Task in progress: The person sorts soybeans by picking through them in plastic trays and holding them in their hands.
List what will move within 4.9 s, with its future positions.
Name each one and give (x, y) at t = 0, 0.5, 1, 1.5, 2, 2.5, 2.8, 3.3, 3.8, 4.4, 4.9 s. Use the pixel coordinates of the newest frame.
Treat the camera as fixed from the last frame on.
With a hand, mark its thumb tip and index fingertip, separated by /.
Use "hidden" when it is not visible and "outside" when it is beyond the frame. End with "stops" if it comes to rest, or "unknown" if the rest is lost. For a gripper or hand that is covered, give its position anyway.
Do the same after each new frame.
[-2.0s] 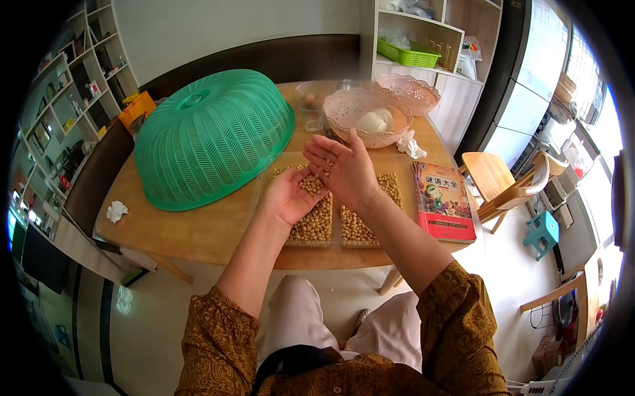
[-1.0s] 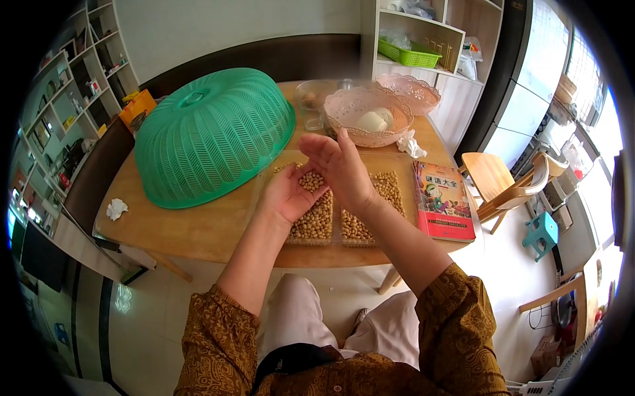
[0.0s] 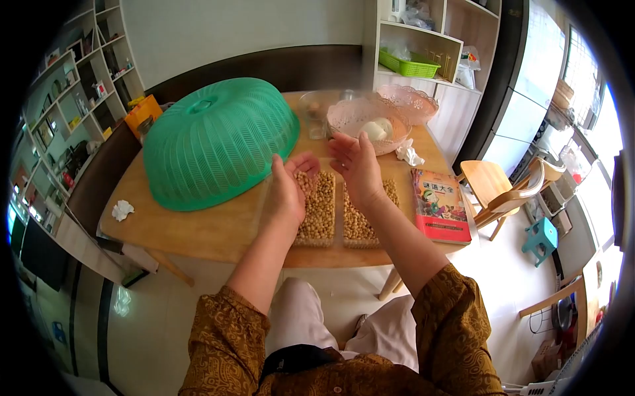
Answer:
handful of soybeans: hidden hidden hidden (328, 165) (326, 169) (327, 169) (315, 188) (315, 187) (310, 188) hidden hidden
left hand: (275, 155)/(310, 154) (298, 150)/(330, 156) (290, 155)/(328, 166) (292, 168)/(321, 169) (295, 170)/(321, 170) (294, 170)/(319, 169) (293, 170)/(317, 167) (294, 169)/(317, 166) (284, 162)/(319, 167) (278, 155)/(317, 158) (283, 161)/(316, 164)
right hand: (365, 134)/(336, 137) (361, 210)/(366, 198) (368, 190)/(366, 198) (351, 139)/(322, 147) (354, 140)/(321, 148) (357, 140)/(321, 145) (356, 138)/(318, 144) (333, 142)/(296, 154) (363, 161)/(355, 164) (370, 232)/(376, 217) (387, 169)/(379, 176)

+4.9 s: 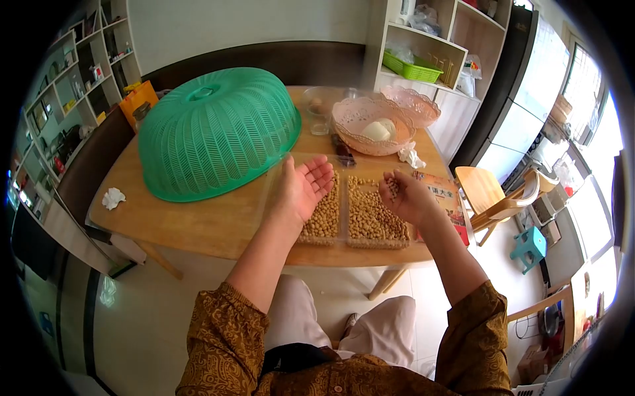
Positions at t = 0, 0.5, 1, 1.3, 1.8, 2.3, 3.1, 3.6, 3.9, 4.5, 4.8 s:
handful of soybeans: (393, 188) (328, 163) (332, 163) (330, 163) (327, 165) (320, 182) stops
left hand: (289, 155)/(323, 160) (296, 164)/(324, 164) (298, 166)/(324, 165) (298, 165)/(324, 164) stops
right hand: (393, 170)/(385, 177) (350, 137)/(325, 143) (352, 142)/(332, 147) (339, 149)/(329, 143) (332, 155)/(326, 143) (336, 153)/(328, 142) (337, 151)/(327, 140) (361, 137)/(328, 139) (365, 136)/(330, 138) (359, 135)/(320, 137) (358, 135)/(318, 137)

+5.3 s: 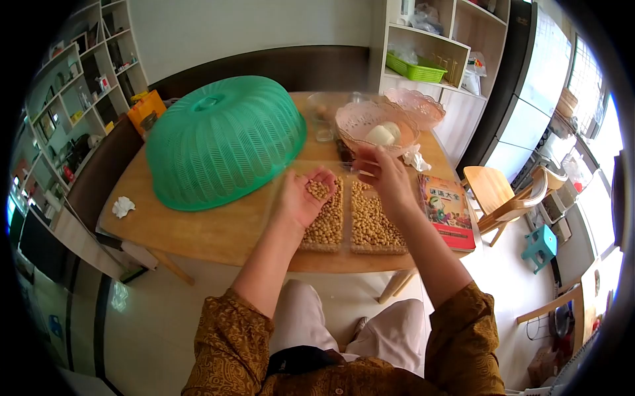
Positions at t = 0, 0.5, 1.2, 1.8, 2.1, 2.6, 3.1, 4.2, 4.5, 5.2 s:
handful of soybeans: hidden hidden hidden hidden hidden (387, 194) (340, 169) (342, 169) (335, 180) (325, 190)
left hand: (293, 169)/(323, 171) (279, 169)/(314, 163) (275, 166)/(313, 159) (278, 155)/(318, 152) (293, 152)/(334, 155) (298, 163)/(333, 169) (299, 168)/(332, 172) (301, 172)/(330, 175) (301, 171)/(330, 173) (300, 169)/(326, 169)
right hand: (382, 147)/(362, 149) (382, 198)/(380, 188) (372, 217)/(375, 202) (371, 241)/(366, 219) (371, 235)/(369, 223) (387, 177)/(380, 181) (364, 143)/(337, 149) (371, 141)/(338, 148) (373, 142)/(339, 147) (365, 137)/(323, 146)

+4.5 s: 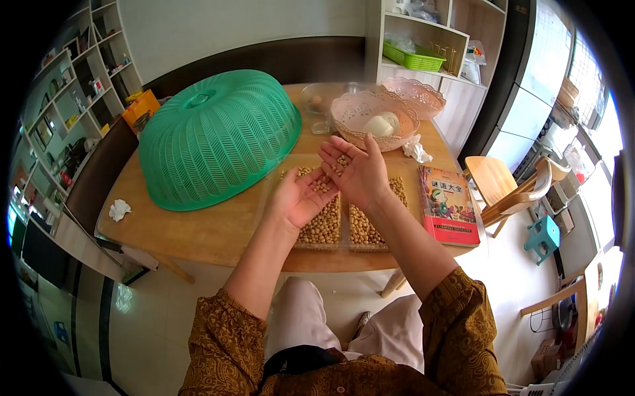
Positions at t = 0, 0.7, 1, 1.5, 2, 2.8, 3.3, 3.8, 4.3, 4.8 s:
handful of soybeans: (331, 175) (321, 185) (317, 185) hidden hidden hidden hidden hidden hidden hidden
handful of soybeans: hidden hidden hidden hidden hidden (354, 165) (328, 165) (328, 164) (326, 170) (318, 181)
left hand: (295, 166)/(326, 168) (294, 164)/(321, 163) (290, 163)/(323, 164) (280, 152)/(321, 155) (279, 152)/(322, 156) (293, 163)/(322, 164) stops
right hand: (370, 133)/(334, 139) (361, 129)/(317, 140) (365, 130)/(321, 136) (367, 162)/(357, 165) (357, 218)/(358, 210) (371, 143)/(351, 147) (352, 139)/(328, 146) (354, 137)/(327, 143) (360, 135)/(332, 139) (356, 134)/(326, 138)

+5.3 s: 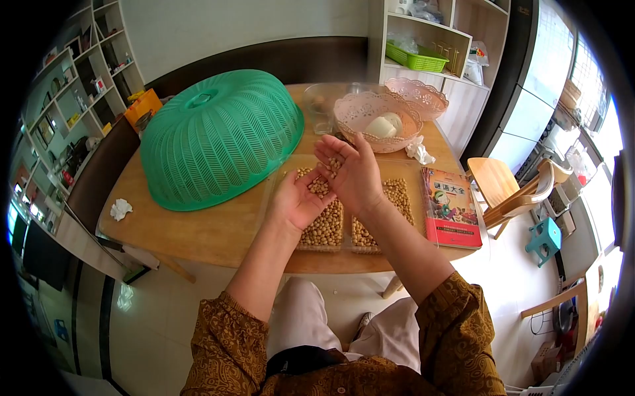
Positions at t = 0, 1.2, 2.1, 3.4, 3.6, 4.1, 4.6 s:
left hand: (293, 168)/(319, 165) (283, 160)/(317, 159) (296, 151)/(336, 156) (286, 155)/(325, 161) unknown
right hand: (360, 133)/(326, 138) (360, 133)/(328, 135) (388, 242)/(389, 219) (379, 201)/(375, 196) (392, 183)/(392, 177) (361, 192)/(371, 181) (367, 177)/(370, 174)

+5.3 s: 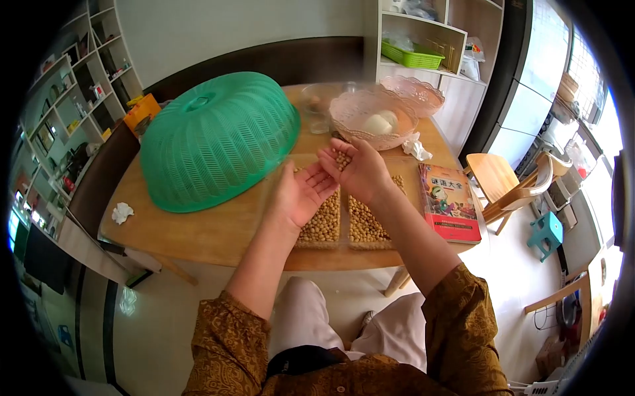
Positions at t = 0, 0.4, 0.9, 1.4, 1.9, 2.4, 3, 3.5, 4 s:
handful of soybeans: (341, 160) (338, 165) (323, 184) (317, 181) hidden hidden hidden hidden hidden
handful of soybeans: hidden hidden hidden hidden hidden hidden (349, 162) (328, 165) (322, 180)
left hand: (291, 158)/(326, 164) (296, 160)/(330, 169) (297, 160)/(324, 163) (287, 158)/(322, 160) (285, 151)/(324, 151) (284, 153)/(322, 158) (296, 159)/(330, 165) (299, 165)/(327, 167) (296, 164)/(322, 164)
right hand: (353, 139)/(335, 142) (356, 136)/(330, 144) (359, 131)/(320, 140) (356, 132)/(326, 140) (359, 191)/(361, 181) (357, 194)/(359, 186) (352, 141)/(345, 144) (347, 136)/(324, 145) (353, 134)/(325, 142)

